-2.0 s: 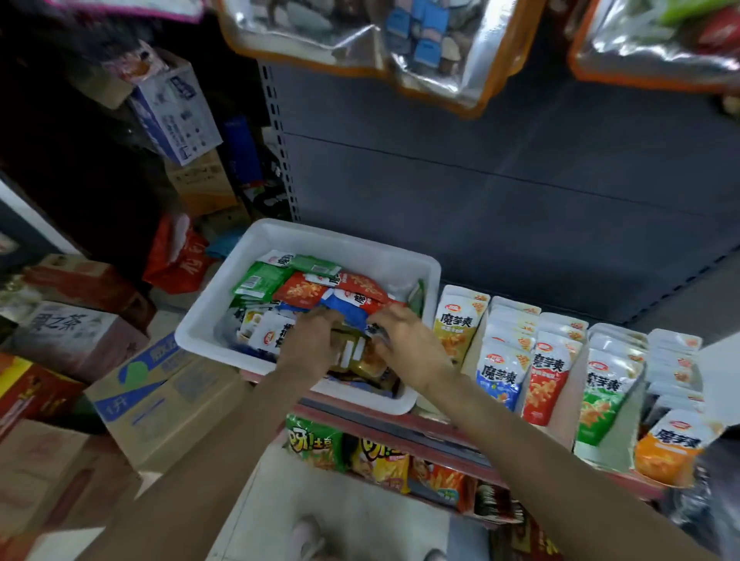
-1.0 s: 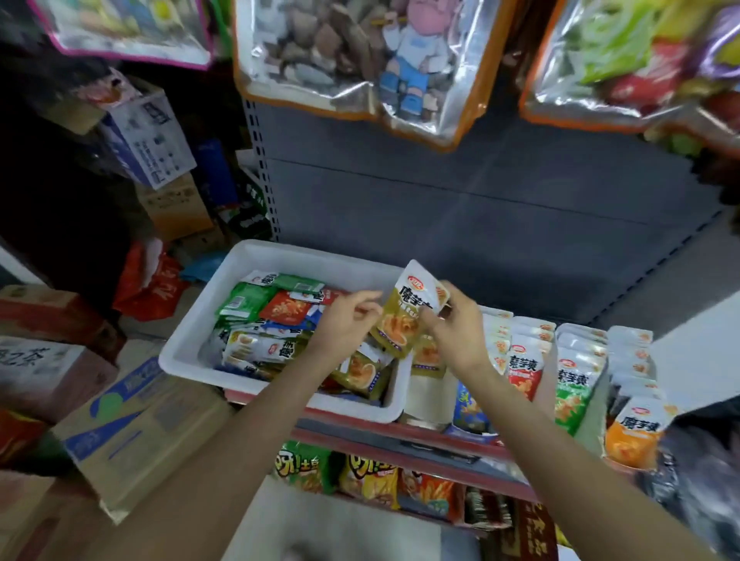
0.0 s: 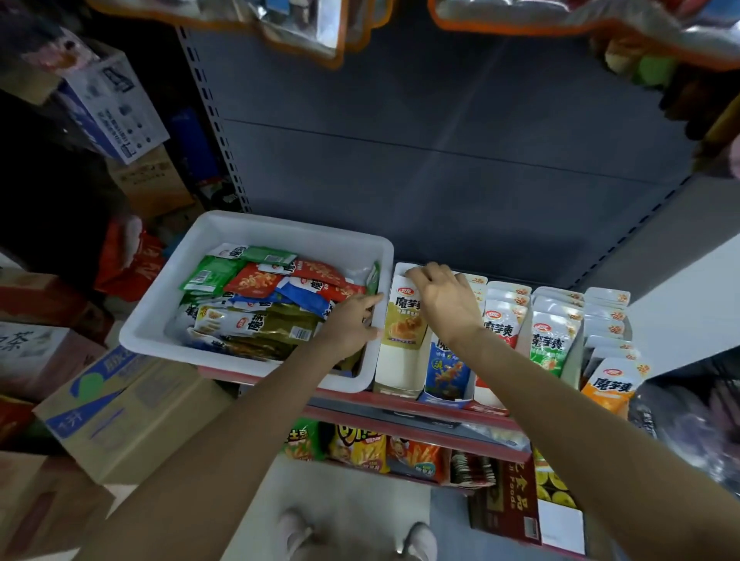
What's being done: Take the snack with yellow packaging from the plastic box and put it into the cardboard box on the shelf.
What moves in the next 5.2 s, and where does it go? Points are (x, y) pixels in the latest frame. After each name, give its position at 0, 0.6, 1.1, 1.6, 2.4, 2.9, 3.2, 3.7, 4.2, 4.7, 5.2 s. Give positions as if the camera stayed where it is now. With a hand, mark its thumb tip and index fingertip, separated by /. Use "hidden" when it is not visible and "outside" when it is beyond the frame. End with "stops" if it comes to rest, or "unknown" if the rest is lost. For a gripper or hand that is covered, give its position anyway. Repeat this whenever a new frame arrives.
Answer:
yellow snack packet: (289, 327) (289, 327) (271, 312) (351, 290) (423, 288) (406, 317) (404, 319) (395, 307) stops
yellow snack packet: hidden hidden hidden hidden (286, 326) (286, 326) (286, 326) (286, 326) (282, 326) (344, 295) (429, 293)
left hand: (380, 330)/(381, 289) (269, 319)/(265, 303) (255, 311)/(241, 284) (336, 268)/(331, 270) (383, 333)/(375, 297) (384, 332)/(378, 299) (385, 329)/(379, 300) (242, 322)/(235, 317) (233, 313)/(231, 317) (299, 274)/(298, 263) (385, 331)/(381, 286)
right hand: (433, 300)/(409, 265) (318, 321)/(312, 293) (311, 305)/(301, 308) (361, 287)/(355, 264) (433, 286)/(436, 271) (431, 300)/(422, 278) (428, 294)/(423, 271) (297, 331)/(288, 295) (281, 337)/(273, 298) (345, 276)/(332, 271) (449, 278)/(454, 252)

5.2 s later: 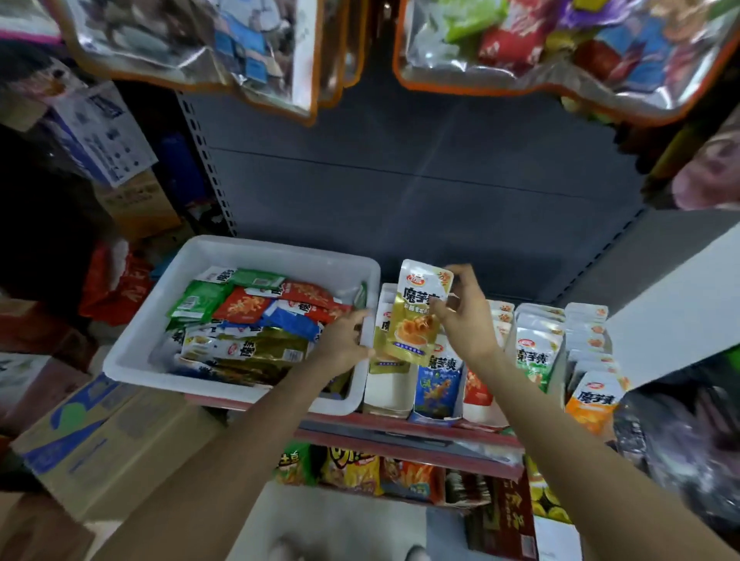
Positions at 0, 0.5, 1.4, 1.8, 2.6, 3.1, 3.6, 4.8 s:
yellow snack packet: (416, 312) (395, 332) (390, 343) (390, 343) (390, 343) (390, 343) hidden hidden
yellow snack packet: (277, 347) (277, 347) (261, 350) (254, 351) (349, 288) (397, 300) (392, 350) (367, 349)
left hand: (373, 352)/(369, 307) (373, 352)/(365, 307) (304, 333)/(306, 315) (237, 355)/(239, 350) (332, 267)/(332, 265) (382, 271)/(386, 267) (378, 324)/(383, 316) (255, 361)/(257, 337)
right hand: (434, 298)/(438, 274) (416, 323)/(401, 295) (345, 328)/(337, 310) (306, 363)/(291, 352) (369, 296)/(366, 296) (413, 311)/(413, 297) (411, 329)/(401, 315) (301, 346)/(301, 341)

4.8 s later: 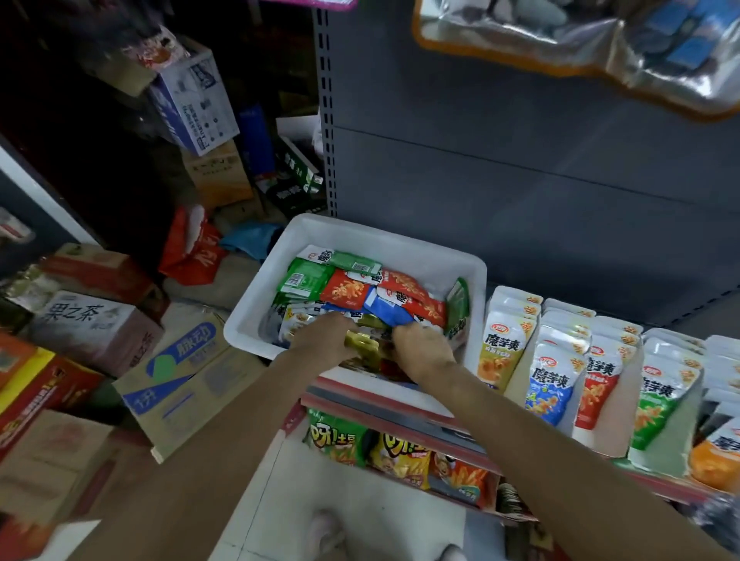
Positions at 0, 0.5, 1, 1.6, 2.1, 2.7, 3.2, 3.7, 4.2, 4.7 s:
yellow snack packet: (364, 345) (423, 298) (526, 324) (506, 354) stops
blue snack packet: (388, 308) (388, 308) (388, 308) (388, 308) (388, 308) (382, 304) (450, 300) (604, 353) (573, 398) (555, 400)
left hand: (359, 347)/(358, 323) (415, 296)/(415, 304) (506, 295)/(502, 285) (498, 320)/(496, 311) (412, 310)/(411, 300) (357, 317)/(352, 286) (413, 278)/(410, 277) (540, 349)/(530, 332) (535, 374)/(524, 355) (533, 378)/(527, 362)
right hand: (406, 339)/(402, 332) (425, 327)/(415, 313) (539, 312)/(544, 305) (532, 331)/(522, 317) (461, 321)/(454, 301) (417, 319)/(407, 313) (476, 299)/(485, 298) (632, 336)/(651, 347) (585, 366)/(576, 346) (569, 368)/(552, 338)

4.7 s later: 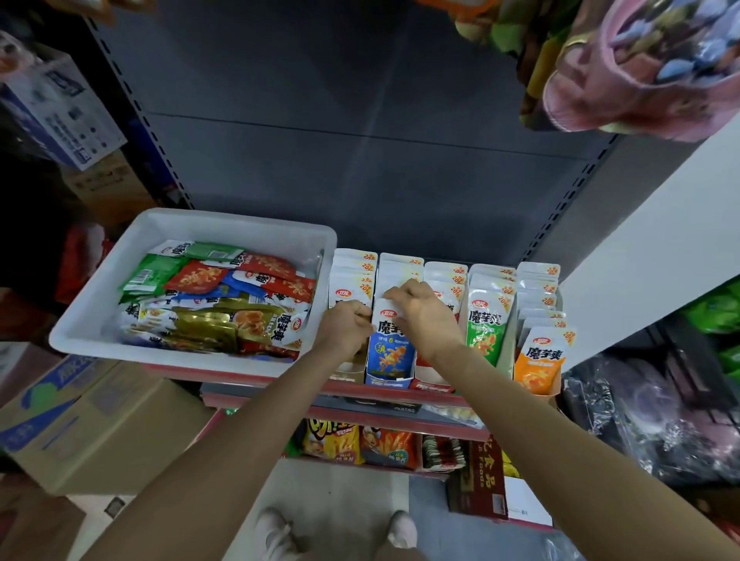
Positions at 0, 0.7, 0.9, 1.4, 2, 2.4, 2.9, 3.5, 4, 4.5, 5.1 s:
red snack packet: (198, 276) (198, 276) (198, 276) (218, 274) (324, 274) (445, 291) (443, 322) (431, 334) stops
left hand: (372, 328)/(370, 315) (215, 296)/(212, 281) (192, 304)/(197, 263) (183, 279)/(199, 271) (309, 275)/(301, 230) (438, 264)/(428, 224) (437, 277)/(445, 267) (338, 271)/(341, 262) (238, 304)/(229, 269) (226, 299)/(224, 271) (258, 261)/(242, 239)
right hand: (401, 313)/(386, 289) (261, 300)/(262, 273) (254, 310)/(265, 283) (235, 268)/(239, 285) (334, 284)/(340, 232) (457, 297)/(470, 241) (465, 288)/(458, 279) (383, 276)/(373, 260) (248, 300)/(270, 257) (269, 301)/(265, 276) (276, 295)/(257, 271)

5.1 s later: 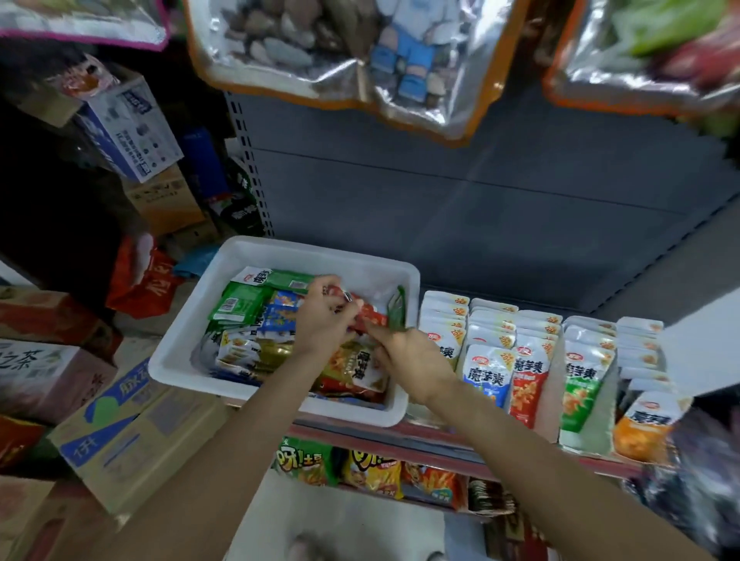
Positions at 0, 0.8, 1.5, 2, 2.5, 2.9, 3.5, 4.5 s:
red snack packet: (358, 312) (542, 350) (531, 388) (532, 377) (532, 377) (532, 377) (532, 377) hidden
red snack packet: hidden (341, 317) (341, 317) (341, 317) (341, 317) (322, 314) (373, 308) (538, 376)
left hand: (357, 302)/(343, 279) (542, 330)/(547, 291) (520, 335)/(520, 324) (324, 326)/(322, 311) (291, 337)/(295, 307) (297, 313)/(297, 314) (350, 290)/(357, 290) (531, 340)/(529, 338)
right hand: (379, 341)/(358, 313) (579, 351)/(601, 289) (554, 351)/(544, 322) (367, 328)/(364, 306) (338, 332)/(346, 307) (343, 336)/(330, 321) (384, 306)/(379, 275) (567, 353)/(576, 328)

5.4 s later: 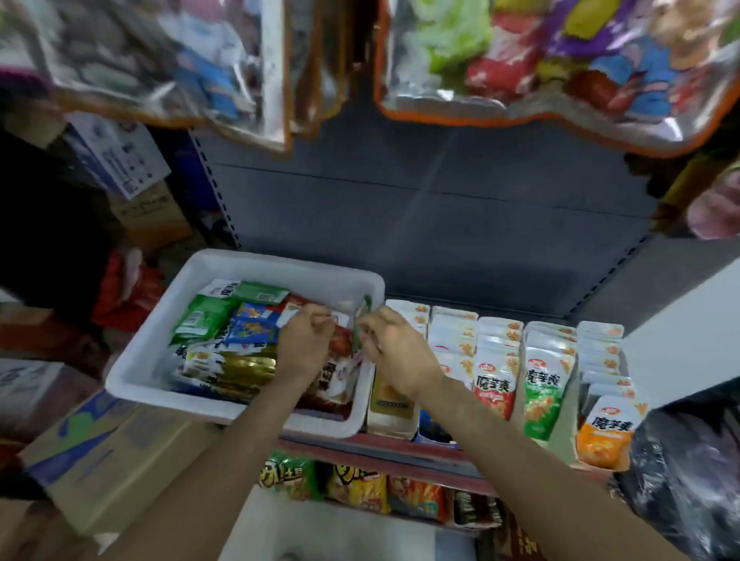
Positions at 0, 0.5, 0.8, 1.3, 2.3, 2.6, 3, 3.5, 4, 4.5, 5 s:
red snack packet: (336, 337) (285, 330) (276, 331) (327, 320) (503, 400) (496, 408) (492, 398) stops
green snack packet: (362, 315) (362, 315) (362, 315) (362, 315) (362, 315) (362, 315) (362, 315) (362, 315) (312, 340) (430, 323) (565, 360)
left hand: (328, 315)/(329, 313) (274, 326)/(270, 325) (260, 319)/(264, 309) (322, 297)/(320, 295) (491, 354)/(486, 349) (485, 367)/(485, 351) (374, 339)/(378, 327) (283, 381)/(264, 326) (288, 351)/(280, 314) (414, 341)/(407, 338) (515, 386)/(520, 316)
right hand: (364, 330)/(357, 321) (285, 352)/(303, 326) (294, 343)/(292, 309) (360, 304)/(354, 317) (526, 364)/(534, 375) (512, 380)/(507, 365) (402, 351)/(390, 327) (328, 367)/(324, 342) (309, 324)/(303, 327) (445, 313)/(446, 307) (607, 351)/(606, 345)

